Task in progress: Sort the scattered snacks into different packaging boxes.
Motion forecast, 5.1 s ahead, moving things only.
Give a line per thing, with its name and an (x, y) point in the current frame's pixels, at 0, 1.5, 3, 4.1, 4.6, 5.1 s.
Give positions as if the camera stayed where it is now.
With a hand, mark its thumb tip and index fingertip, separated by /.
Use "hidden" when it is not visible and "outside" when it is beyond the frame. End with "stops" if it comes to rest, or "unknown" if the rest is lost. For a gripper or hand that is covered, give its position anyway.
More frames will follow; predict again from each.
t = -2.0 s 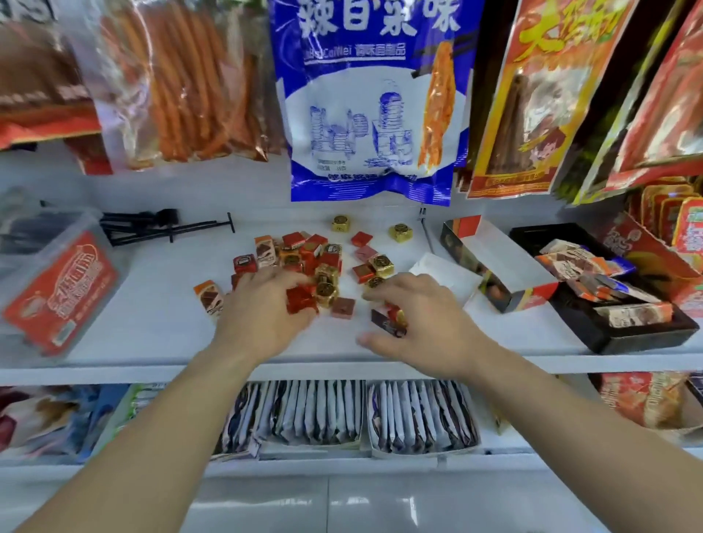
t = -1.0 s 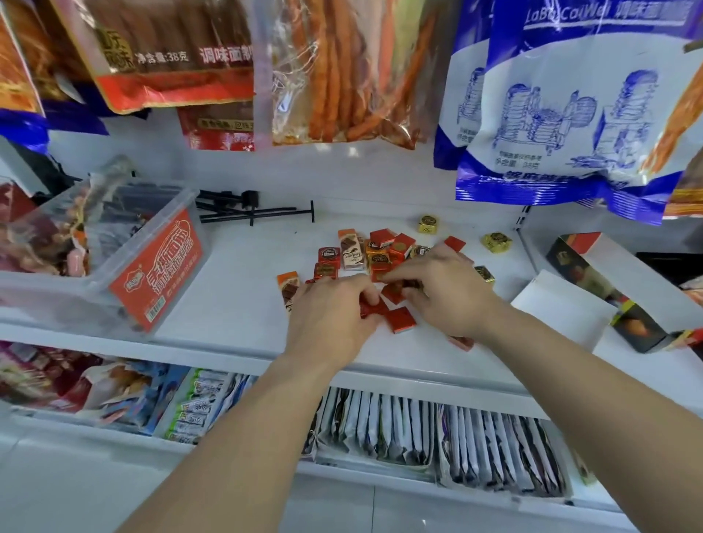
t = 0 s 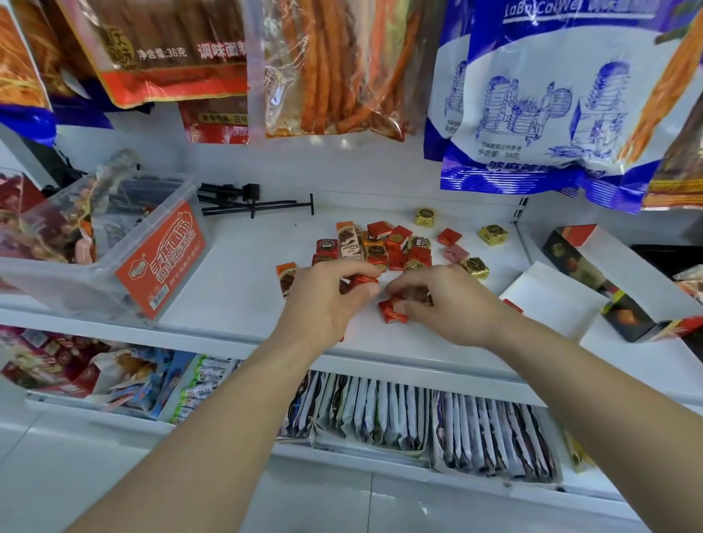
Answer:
red square chocolate: (361, 282) (519, 331) hidden hidden hidden hidden
red square chocolate: (404, 299) (550, 297) stops
red square chocolate: (392, 311) (552, 344) hidden hidden hidden hidden
red square chocolate: hidden hidden (383, 266) (361, 268) (364, 257) (328, 260)
red square chocolate: hidden hidden (415, 257) (395, 270) (378, 259) (381, 232)
left hand: (375, 283)/(381, 269) (524, 291)/(532, 288) (386, 284)/(389, 254) (366, 280)/(373, 251) (362, 256)/(379, 236) (333, 258)/(338, 239)
right hand: (395, 303)/(383, 291) (571, 300)/(559, 285) (420, 277)/(414, 270) (387, 281)/(385, 263) (382, 259)/(379, 242) (374, 241)/(371, 221)

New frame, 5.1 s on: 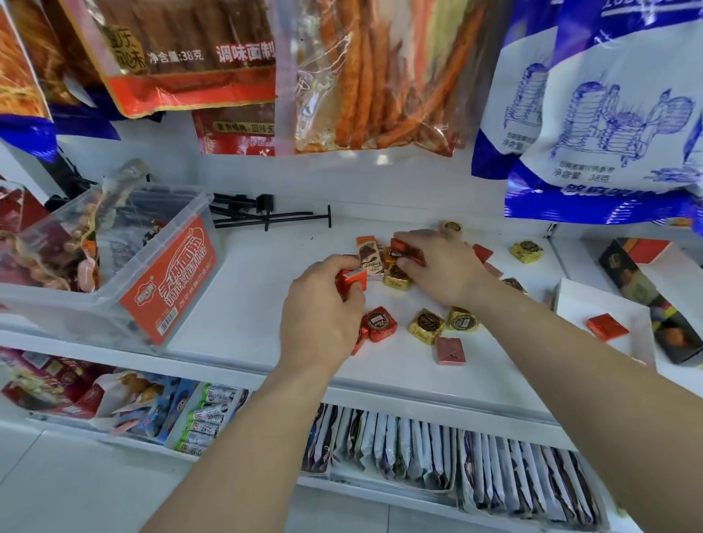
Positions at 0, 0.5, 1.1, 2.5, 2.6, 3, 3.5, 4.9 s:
red square chocolate: (351, 281) (338, 284) (303, 285) (576, 352) (576, 352) hidden hidden hidden
red square chocolate: (406, 249) (379, 271) (371, 266) (592, 375) (592, 375) hidden hidden hidden
red square chocolate: hidden hidden hidden (465, 295) (465, 295) (465, 295) (440, 300) (484, 270)
red square chocolate: hidden hidden hidden (500, 300) (500, 300) (494, 302) (511, 308) (598, 285)
left hand: (357, 280)/(363, 259) (340, 280)/(342, 264) (307, 282)/(303, 267) (471, 293)/(474, 281) (426, 291)/(428, 276) (479, 310)/(478, 301) (451, 306)/(458, 287) (503, 276)/(507, 249)
right hand: (399, 259)/(395, 236) (375, 274)/(367, 261) (361, 274)/(365, 271) (563, 289)/(542, 282) (527, 273)/(510, 264) (495, 299)/(488, 287) (498, 317)/(495, 299) (584, 287)/(581, 256)

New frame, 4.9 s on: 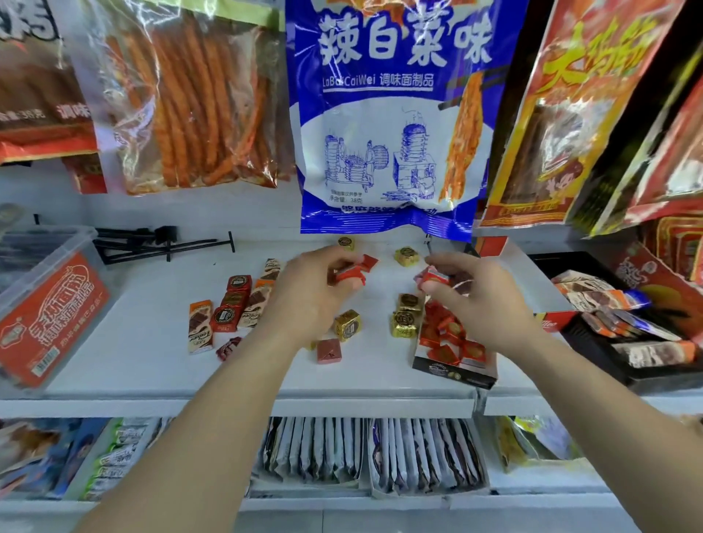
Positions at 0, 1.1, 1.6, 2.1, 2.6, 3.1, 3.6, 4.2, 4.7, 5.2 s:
red square chocolate: (433, 278) (444, 329) hidden hidden hidden hidden hidden hidden hidden hidden
red square chocolate: hidden (312, 282) (288, 272) (300, 275) (294, 294) (282, 283) (267, 307) (282, 307) (442, 301) (454, 345)
red square chocolate: hidden hidden (319, 295) (319, 295) (319, 295) (322, 297) (328, 301) (337, 298) (470, 307) hidden
left hand: (361, 279)/(363, 257) (382, 287)/(383, 277) (305, 277)/(300, 259) (306, 283)/(316, 264) (302, 297)/(308, 272) (292, 286)/(298, 273) (277, 303)/(280, 287) (297, 306)/(299, 296) (458, 309)/(453, 295) (384, 298)/(390, 275)
right hand: (424, 281)/(423, 256) (424, 339)/(418, 300) (368, 292)/(359, 270) (318, 261)/(314, 255) (320, 286)/(320, 276) (319, 308)/(312, 287) (320, 313)/(311, 297) (330, 299)/(325, 291) (466, 301)/(469, 294) (455, 291)/(439, 293)

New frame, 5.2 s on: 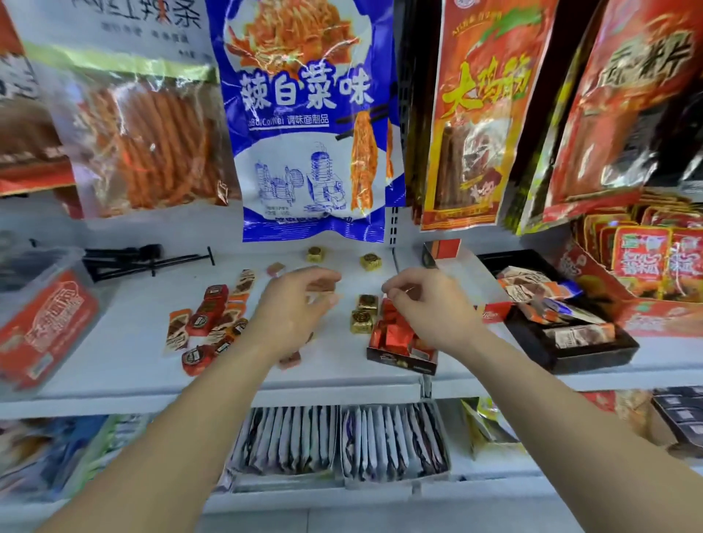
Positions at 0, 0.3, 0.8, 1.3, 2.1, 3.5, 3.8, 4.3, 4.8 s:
orange and cream chocolate packet: (178, 329) (178, 329) (178, 329) (178, 329) hidden (200, 303) (192, 303) (112, 333) (125, 326)
orange and cream chocolate packet: (244, 281) (244, 281) (244, 281) (244, 281) (241, 278) (250, 291) (230, 291) (105, 314) (134, 313)
orange and cream chocolate packet: (228, 314) (228, 314) (228, 314) (228, 314) (228, 314) (228, 314) (200, 321) (150, 333) (162, 330)
red square chocolate: (286, 326) (286, 326) (316, 299) (385, 303) hidden hidden hidden hidden hidden
left hand: (334, 297)/(340, 277) (257, 334)/(269, 309) (250, 333)/(257, 312) (281, 314)/(282, 299) (199, 319)/(191, 301) (199, 306)/(198, 300) (211, 301)/(214, 292) (105, 327)/(101, 320) (124, 329)/(131, 315)
right hand: (395, 288)/(382, 291) (310, 315)/(302, 307) (310, 295)/(302, 283) (361, 297)/(351, 294) (225, 297)/(245, 295) (258, 293)/(247, 285) (236, 289)/(231, 281) (157, 337)/(163, 320) (219, 310)/(213, 305)

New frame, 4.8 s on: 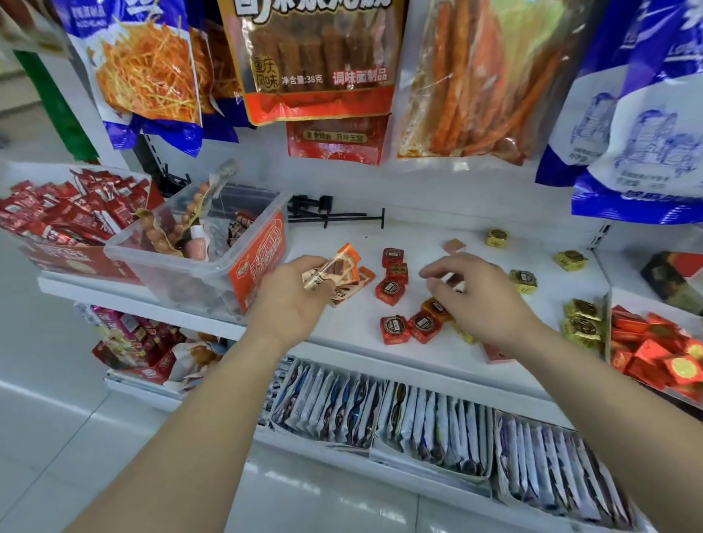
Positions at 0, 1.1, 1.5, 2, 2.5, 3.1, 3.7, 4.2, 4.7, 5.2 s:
orange and cream chocolate packet: (330, 275) (444, 298) (437, 290) (407, 264) (398, 257) (548, 304) (671, 342) (667, 331) outside outside
orange and cream chocolate packet: (338, 264) (448, 287) (441, 281) (411, 255) (400, 250) (556, 297) (679, 335) (676, 323) outside outside
pink square chocolate: (497, 353) (497, 354) (484, 304) (470, 253) (450, 254) (643, 314) outside outside outside outside
pink square chocolate: (454, 246) (454, 246) (454, 246) (460, 242) (452, 252) (622, 310) hidden hidden hidden hidden
left hand: (331, 278)/(334, 266) (444, 313)/(433, 290) (435, 302)/(435, 283) (405, 274)/(406, 260) (394, 267)/(398, 256) (546, 317)/(551, 300) (677, 356)/(660, 323) (662, 336)/(666, 317) outside outside
right hand: (429, 281)/(418, 274) (482, 376)/(490, 350) (506, 365)/(486, 342) (458, 256)/(456, 240) (438, 268)/(438, 258) (618, 323)/(616, 294) (697, 382)/(697, 362) (700, 393)/(698, 357) outside outside

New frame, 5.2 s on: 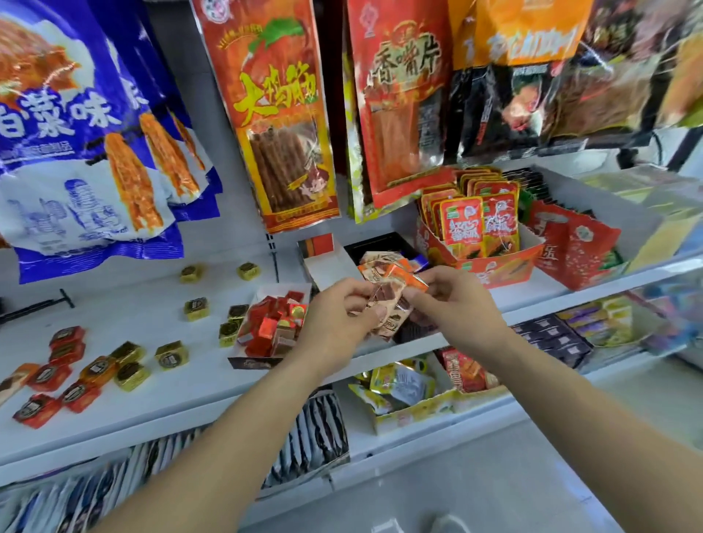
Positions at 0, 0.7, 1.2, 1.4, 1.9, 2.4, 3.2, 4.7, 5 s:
small open cardboard box with white interior: (271, 326) (271, 326) (271, 326) (268, 326) (257, 316) (243, 321) stops
orange and cream chocolate packet: (389, 308) (381, 263) stops
orange and cream chocolate packet: (395, 288) (380, 249) stops
orange and cream chocolate packet: (13, 382) (13, 382) (13, 382) (13, 382) (13, 382) (13, 382) outside (381, 269) (381, 269)
red candy with round dark label: (79, 396) (79, 396) (79, 396) (79, 396) (79, 396) (79, 396) (74, 384) (126, 400) (126, 400)
left hand: (381, 306)/(379, 290) (372, 239)/(359, 226) (227, 363)/(238, 358) (131, 419)/(130, 385) (133, 435)/(113, 367) outside/(0, 405) outside (246, 346)/(253, 335) (91, 429)/(84, 403)
right hand: (405, 287)/(408, 292) (415, 274)/(408, 267) (297, 310)/(291, 305) (235, 368)/(243, 339) (215, 371)/(222, 334) (103, 427)/(103, 391) (42, 436)/(42, 412) (315, 302)/(309, 290) (157, 373)/(152, 362)

